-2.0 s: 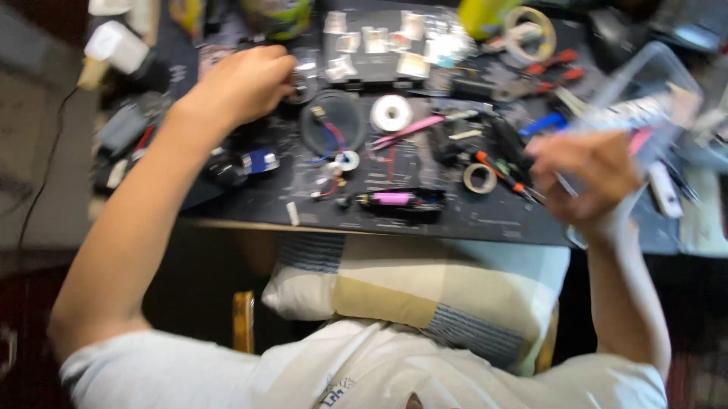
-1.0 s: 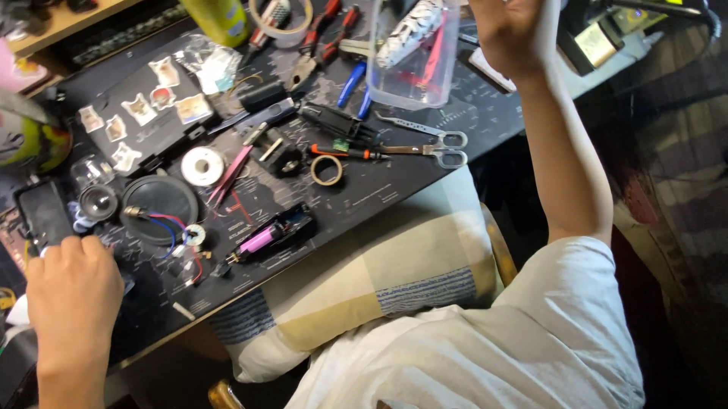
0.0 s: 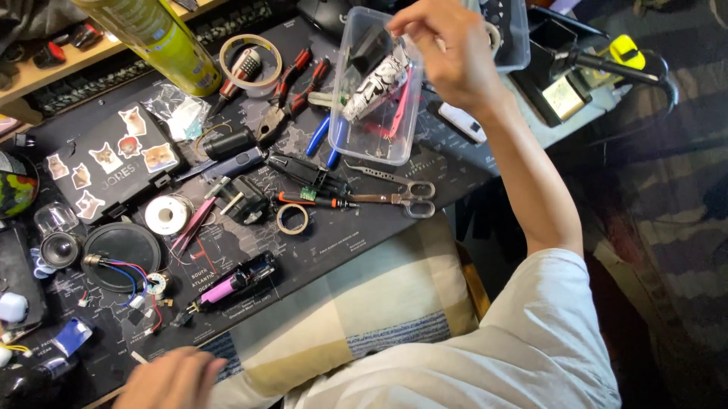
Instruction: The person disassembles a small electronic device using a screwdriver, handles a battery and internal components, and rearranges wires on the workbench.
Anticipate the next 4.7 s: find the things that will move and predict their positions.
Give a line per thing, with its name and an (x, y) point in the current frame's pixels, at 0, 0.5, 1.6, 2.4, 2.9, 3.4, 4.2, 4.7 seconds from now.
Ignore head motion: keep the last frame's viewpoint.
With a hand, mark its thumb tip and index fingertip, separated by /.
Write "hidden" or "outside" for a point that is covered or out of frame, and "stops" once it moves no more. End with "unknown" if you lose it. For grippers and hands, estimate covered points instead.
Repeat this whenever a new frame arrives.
left hand: (221, 361)/(207, 354) (265, 360)/(262, 355) outside (216, 388)/(205, 372) (241, 373)/(234, 356) (265, 359)/(268, 344) (281, 372)/(281, 361) (278, 377)/(276, 365)
right hand: (413, 24)/(395, 32) (360, 9)/(368, 46) (86, 197)/(67, 192) (72, 169)/(74, 169) (66, 171)/(64, 162) (118, 141)/(96, 157) (98, 133)/(105, 128) (134, 160)/(144, 152)

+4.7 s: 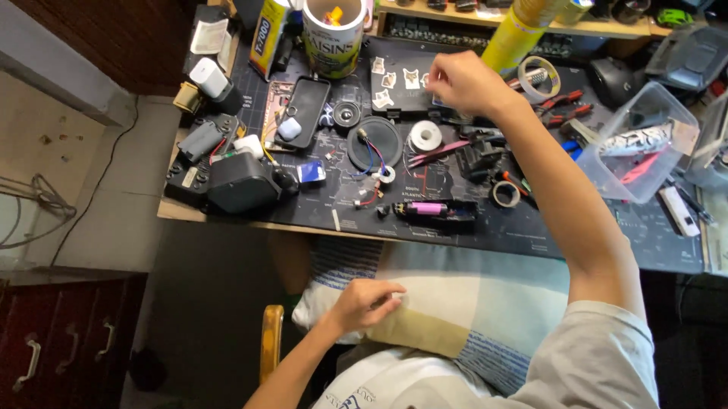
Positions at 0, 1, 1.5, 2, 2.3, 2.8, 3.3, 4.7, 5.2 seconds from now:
open raisins canister: (334, 32) (334, 32) (341, 19) (360, 19) (341, 24) (337, 34) (352, 42) stops
left hand: (401, 303)/(404, 294) (393, 285)/(399, 278) stops
right hand: (428, 86)/(437, 85) (382, 49)/(382, 13) (333, 29)/outside (352, 35)/outside (337, 36)/outside (337, 60)/outside (283, 105)/(286, 99) (378, 116)/(356, 114) (388, 124)/(376, 122)

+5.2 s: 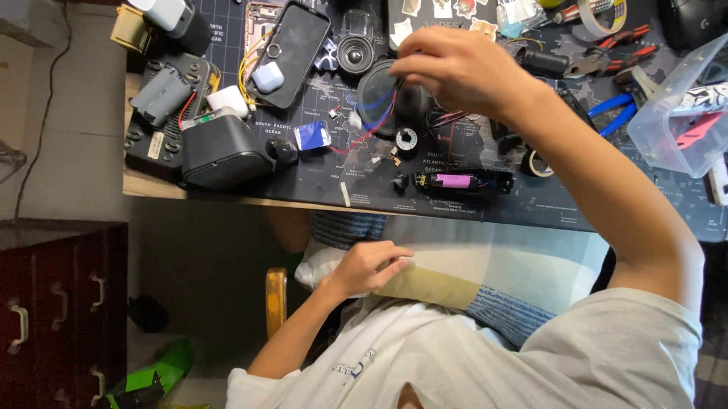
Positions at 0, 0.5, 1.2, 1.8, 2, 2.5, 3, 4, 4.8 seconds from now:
metal push-button switch with red and blue wires: (391, 100) (437, 109) (513, 107) (532, 79) (534, 86) (535, 90) (538, 119) (551, 130) (575, 138)
left hand: (404, 262)/(410, 254) (397, 198)/(395, 161) (426, 96)/(433, 92) (526, 66)/(529, 59) (532, 71)/(527, 67) (537, 97)/(553, 99) (546, 107)/(559, 112) (541, 145)/(545, 140) (584, 135)/(600, 135)
right hand: (412, 72)/(396, 70) (461, 103)/(452, 91) (516, 116)/(519, 100) (527, 97)/(541, 83) (523, 100)/(543, 86) (537, 101)/(551, 98) (553, 111)/(554, 115) (578, 133)/(575, 135) (579, 142)/(579, 147)

